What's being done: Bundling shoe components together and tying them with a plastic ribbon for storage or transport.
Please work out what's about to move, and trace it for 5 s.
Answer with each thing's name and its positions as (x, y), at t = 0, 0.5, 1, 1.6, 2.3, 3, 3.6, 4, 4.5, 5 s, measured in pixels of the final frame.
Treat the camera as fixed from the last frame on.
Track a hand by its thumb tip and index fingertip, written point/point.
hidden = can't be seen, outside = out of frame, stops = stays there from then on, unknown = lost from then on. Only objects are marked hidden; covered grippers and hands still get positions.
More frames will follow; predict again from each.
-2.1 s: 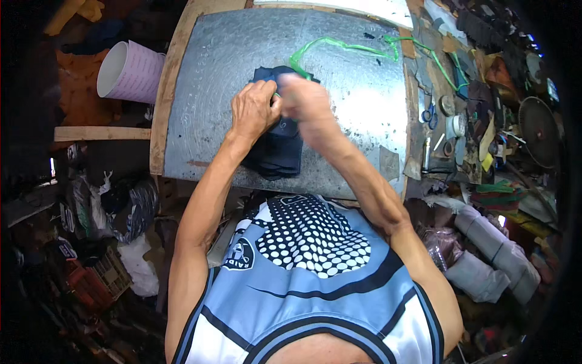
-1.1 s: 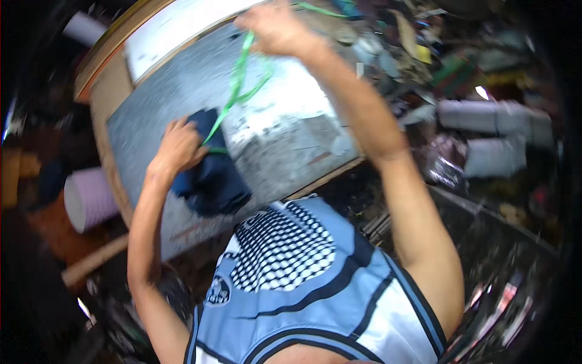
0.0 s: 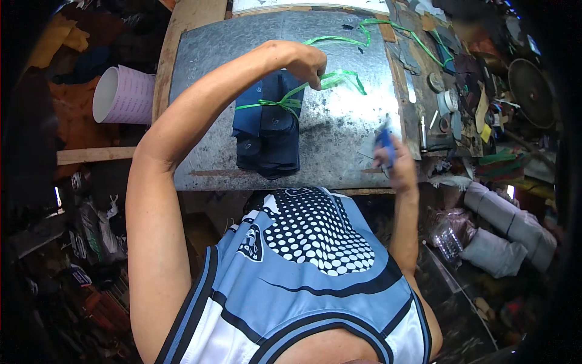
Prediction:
long green plastic ribbon: (336, 39) (339, 45) (337, 48) (312, 41) (301, 38) (313, 40) (300, 41) (293, 38) (286, 40) (288, 40)
blue-handled scissors: (386, 144) (330, 174) (318, 174) (312, 175) (317, 152) (309, 133) (312, 128) (314, 128) (318, 127) (320, 126)
left hand: (319, 91)/(310, 81) (287, 114)/(279, 104) (293, 104)/(291, 98) (284, 109)/(291, 104) (306, 101)/(307, 96) (306, 94)/(306, 90) (307, 95)/(309, 90) (308, 96)/(307, 90) (309, 94)/(310, 88) (312, 90)/(315, 84)
right hand: (387, 147)/(384, 134) (328, 184)/(329, 165) (314, 184)/(318, 166) (310, 187)/(316, 170) (317, 164)/(330, 146) (309, 145)/(319, 130) (307, 145)/(321, 131) (311, 141)/(324, 129) (313, 143)/(327, 129) (315, 140)/(331, 128)

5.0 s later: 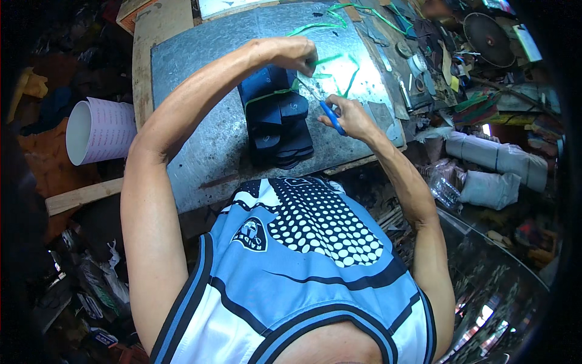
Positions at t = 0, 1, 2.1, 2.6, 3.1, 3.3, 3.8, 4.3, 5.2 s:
stack of dark blue shoe pieces: (276, 117) (276, 117) (276, 117) (276, 117) (266, 107) (274, 108) (275, 101) (283, 95) (283, 95)
long green plastic ribbon: (314, 25) (378, 12) (345, 4) (394, 6) stops
blue-handled scissors: (325, 107) (337, 122) (346, 119) stops
left hand: (307, 76)/(306, 70) (322, 1)/(304, 0) (151, 130)/(142, 128) (191, 113)/(186, 116) (240, 93)/(234, 90) (242, 96)/(240, 90) (246, 93)/(253, 83) (205, 46)/(209, 41) unknown
right hand: (319, 122)/(328, 108) (341, 129)/(337, 116) (326, 9)/(325, 10) (425, 69)/(415, 68) (287, 76)/(287, 63) (297, 83)/(293, 74) (304, 89)/(290, 88) (462, 53)/(460, 50) unknown

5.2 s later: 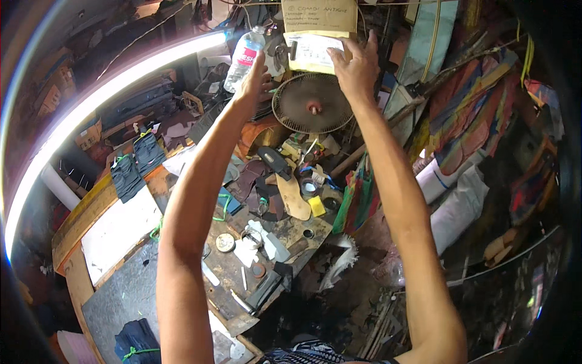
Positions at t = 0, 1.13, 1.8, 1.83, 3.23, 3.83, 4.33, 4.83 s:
pink and white paper slip: (318, 51) (340, 65) (177, 328) (173, 332) outside outside outside outside
left hand: (261, 55)/(267, 70) (236, 59)/(260, 69) (145, 332)/(170, 328) (146, 336)/(167, 331) outside outside outside outside
right hand: (327, 51)/(337, 37) (366, 78)/(368, 79) (192, 317)/(192, 317) (188, 322)/(187, 321) outside/(182, 362) outside outside outside

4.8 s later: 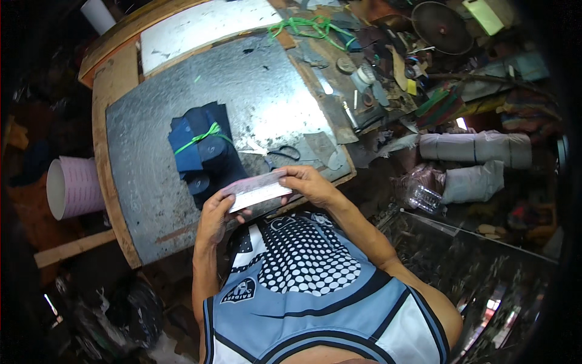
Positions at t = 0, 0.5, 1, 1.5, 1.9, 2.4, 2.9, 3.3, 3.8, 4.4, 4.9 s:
pink and white paper slip: (257, 191) (259, 175) (255, 179) (259, 165) (294, 128) (274, 100) (223, 94) (216, 117) (233, 109) stops
left hand: (232, 195)/(240, 189) (232, 176)/(239, 164) (227, 180)/(236, 179) (216, 163)/(228, 155) (204, 95)/(193, 105) (199, 104)/(191, 114) (191, 122)/(190, 118) (191, 120)/(191, 115) (136, 102)/(132, 92) (142, 316)/(131, 308) outside
right hand: (281, 180)/(270, 178) (288, 161)/(278, 160) (287, 163)/(278, 164) (292, 153)/(283, 149) (319, 136)/(311, 131) (296, 105)/(288, 105) (240, 96)/(235, 94) (219, 114)/(211, 115) (260, 123)/(255, 114) (239, 226)/(230, 226) (217, 323)/(206, 326)

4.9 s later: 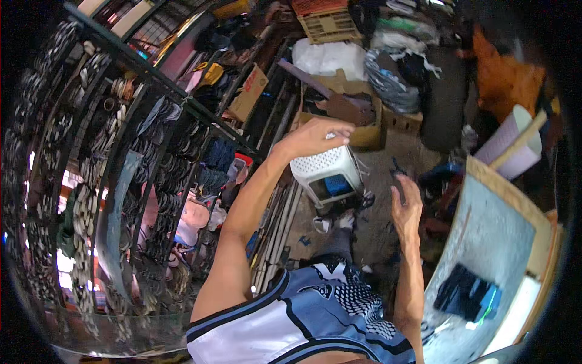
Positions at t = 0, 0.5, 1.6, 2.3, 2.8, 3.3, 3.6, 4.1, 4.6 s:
white paper pattern sheet: hidden hidden hidden hidden hidden (371, 5) (368, 6) (372, 2) outside
left hand: (345, 140)/(348, 128) (331, 123)/(316, 102) (303, 130)/(296, 129) (323, 91)/(314, 85) (300, 188)/(294, 187) (325, 155)/(317, 158) (329, 147)/(322, 150) (337, 135)/(329, 138) (352, 30)/(357, 38)
right hand: (395, 187)/(400, 175) (316, 103)/(317, 91) (304, 72)/(284, 67) (330, 80)/(318, 72) (373, 36)/(371, 36) (375, 0)/(378, 5) outside/(377, 1) outside (383, 24)/(382, 22)

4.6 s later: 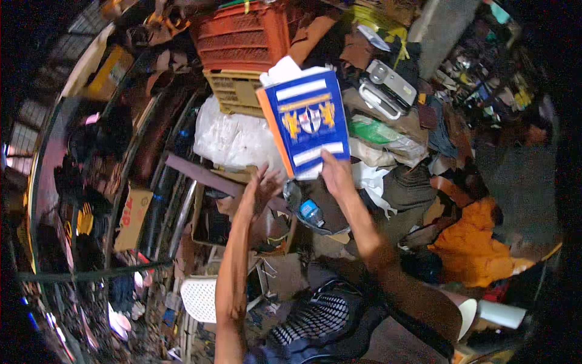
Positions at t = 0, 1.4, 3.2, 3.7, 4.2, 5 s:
blue notebook with crest: (305, 123) (285, 210) hidden hidden (303, 223) (229, 293)
white paper pattern sheet: (284, 70) (256, 160) (409, 140) (430, 105) (428, 112) (428, 112)
left hand: (250, 177)/(266, 168) (257, 196)/(269, 187) unknown
right hand: (322, 151)/(324, 137) (308, 249)/(311, 223) (412, 173)/(414, 160) (430, 117)/(433, 110) (332, 197)/(323, 192) (266, 240)/(257, 233)

